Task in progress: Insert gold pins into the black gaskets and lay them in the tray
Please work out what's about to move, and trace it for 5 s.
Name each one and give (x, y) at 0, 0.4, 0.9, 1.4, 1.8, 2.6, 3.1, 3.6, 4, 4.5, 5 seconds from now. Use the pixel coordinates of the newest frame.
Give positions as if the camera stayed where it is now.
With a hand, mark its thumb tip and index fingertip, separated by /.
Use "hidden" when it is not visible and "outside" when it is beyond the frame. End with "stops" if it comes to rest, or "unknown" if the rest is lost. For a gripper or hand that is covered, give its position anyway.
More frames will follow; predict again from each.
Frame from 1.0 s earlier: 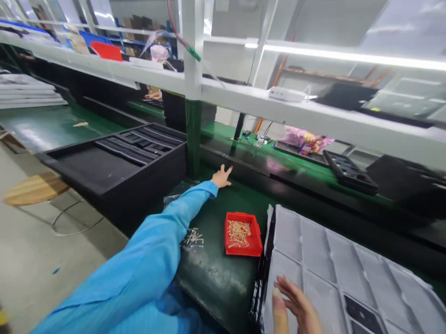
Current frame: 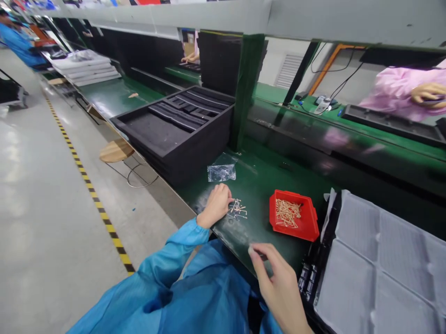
black gasket: outside outside outside outside outside outside outside outside (395, 298) (344, 273) (336, 269)
small gold pin: hidden hidden (233, 214) (231, 222) (235, 229) (243, 245) hidden hidden hidden (395, 298) (351, 269)
left hand: (231, 200)/(230, 201) (232, 200)/(234, 205) (226, 208)/(230, 217) (225, 213)/(230, 223) (236, 227)/(235, 231) (234, 249)/(228, 208) (390, 257)/(377, 252) outside (409, 304)/(403, 289) (368, 288)/(365, 285) (359, 276)/(353, 280)
right hand: (253, 254)/(249, 252) (244, 224)/(245, 225) (229, 220)/(233, 224) (231, 227)/(232, 229) (234, 230)/(237, 232) (256, 245)/(243, 244) (321, 316)/(307, 319) unknown

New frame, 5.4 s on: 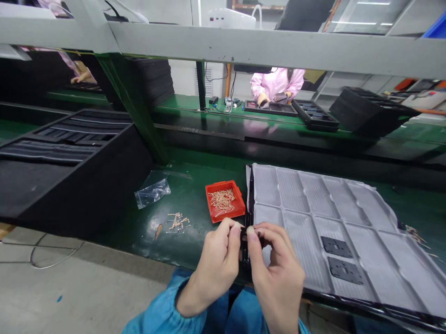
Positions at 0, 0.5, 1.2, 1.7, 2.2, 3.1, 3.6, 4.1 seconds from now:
black gasket: (247, 236) (250, 251) (248, 283) (250, 297) (266, 304) (241, 237) hidden hidden
left hand: (238, 226)/(242, 240) (239, 246)/(244, 257) (241, 293)/(254, 286) (241, 314)/(258, 318) (246, 325)/(257, 320) (231, 201)/(232, 206) (197, 174)/(197, 171) (168, 211)/(167, 213)
right hand: (252, 234)/(250, 236) (257, 243)/(267, 235) (269, 279)/(265, 289) (271, 308)/(269, 318) (276, 291)/(275, 314) (257, 223)/(254, 225) unknown

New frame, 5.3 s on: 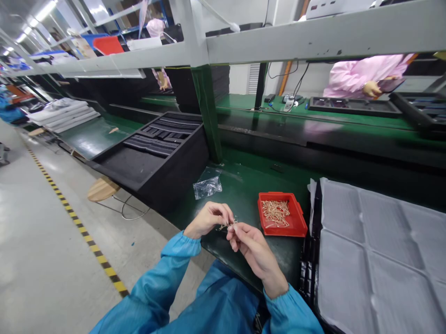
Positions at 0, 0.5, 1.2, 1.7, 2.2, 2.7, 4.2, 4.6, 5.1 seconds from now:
black gasket: outside outside outside outside outside (295, 263) (280, 264) (280, 267) (276, 274)
small gold pin: (231, 224) (233, 230) (289, 254) (343, 278) (324, 265) (306, 253) hidden hidden hidden
left hand: (231, 223)/(226, 224) (233, 232)/(235, 216) (221, 198)/(221, 203) (271, 239)/(270, 214) (308, 270)/(310, 255) (302, 268)/(294, 261) (261, 250)/(268, 258) (264, 253)/(270, 259) (267, 255)/(269, 265)
right hand: (235, 227)/(228, 232) (238, 235)/(232, 238) (280, 241)/(280, 233) (375, 299)/(362, 294) outside (300, 270)/(304, 257) (281, 268)/(313, 257) (277, 257)/(294, 246) (297, 270)/(297, 257)

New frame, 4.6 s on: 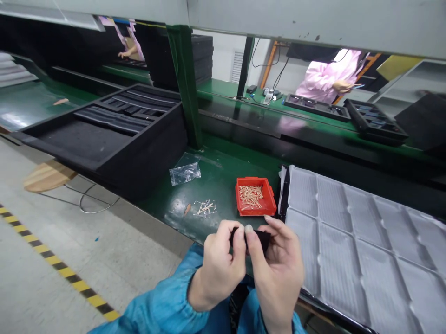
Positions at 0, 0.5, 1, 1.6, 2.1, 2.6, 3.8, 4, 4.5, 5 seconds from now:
black gasket: (252, 240) (250, 249) (248, 243) (253, 252) (254, 261) (280, 306) hidden hidden (239, 150) hidden
left hand: (239, 230)/(244, 235) (241, 230)/(242, 239) (242, 226)/(239, 234) (245, 232)/(238, 243) (242, 241)/(250, 253) (271, 321)/(286, 316) outside outside (243, 142)/(239, 148) (191, 197)/(192, 197)
right hand: (250, 232)/(266, 221) (266, 240)/(267, 230) (268, 245)/(270, 240) (274, 242)/(278, 231) (268, 251)/(265, 249) (288, 303)/(297, 299) outside outside (268, 254)/(266, 249) (208, 259)/(207, 267)

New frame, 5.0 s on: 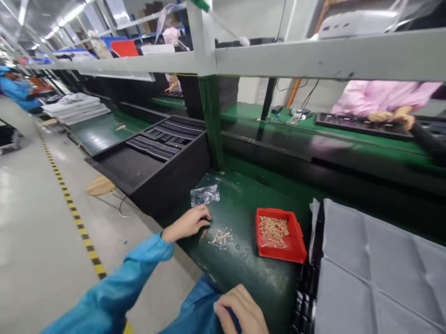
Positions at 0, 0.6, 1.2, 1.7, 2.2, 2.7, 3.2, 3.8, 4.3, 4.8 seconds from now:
black gasket: hidden hidden hidden hidden hidden outside outside (315, 312) (292, 302) (293, 313)
small gold pin: hidden (219, 215) (223, 233) (227, 237) (228, 248) (243, 257) (273, 279) (334, 324) (305, 304) hidden
left hand: (209, 221)/(210, 221) (212, 218)/(216, 220) (215, 227)/(221, 235) (216, 226)/(224, 224) (215, 222)/(216, 226) (237, 250)/(245, 245) outside/(330, 315) (320, 317)/(310, 300) (305, 316)/(306, 309) (304, 321)/(308, 313)
right hand: (219, 305)/(218, 316) (227, 268)/(223, 275) (229, 236)/(223, 238) (230, 242)/(225, 245) (234, 258)/(226, 259) (246, 260)/(241, 262) outside/(303, 333) (338, 327)/(333, 333) (314, 312)/(311, 321) (316, 320)/(312, 327)

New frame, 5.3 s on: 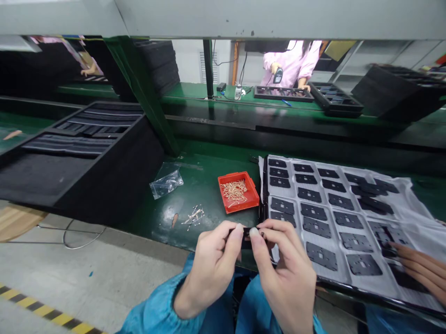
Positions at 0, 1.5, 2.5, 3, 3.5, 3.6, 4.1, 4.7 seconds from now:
black gasket: (247, 238) (253, 285) (254, 311) (254, 328) outside outside (221, 192) hidden
left hand: (240, 229)/(247, 241) (245, 287)/(255, 285) (244, 306)/(259, 311) (241, 332)/outside outside outside (210, 184)/(220, 188) (184, 205)/(184, 204)
right hand: (257, 235)/(255, 242) (276, 287)/(271, 285) (283, 308)/(277, 326) outside outside (298, 333)/outside (283, 251)/(277, 250) (218, 248)/(212, 255)

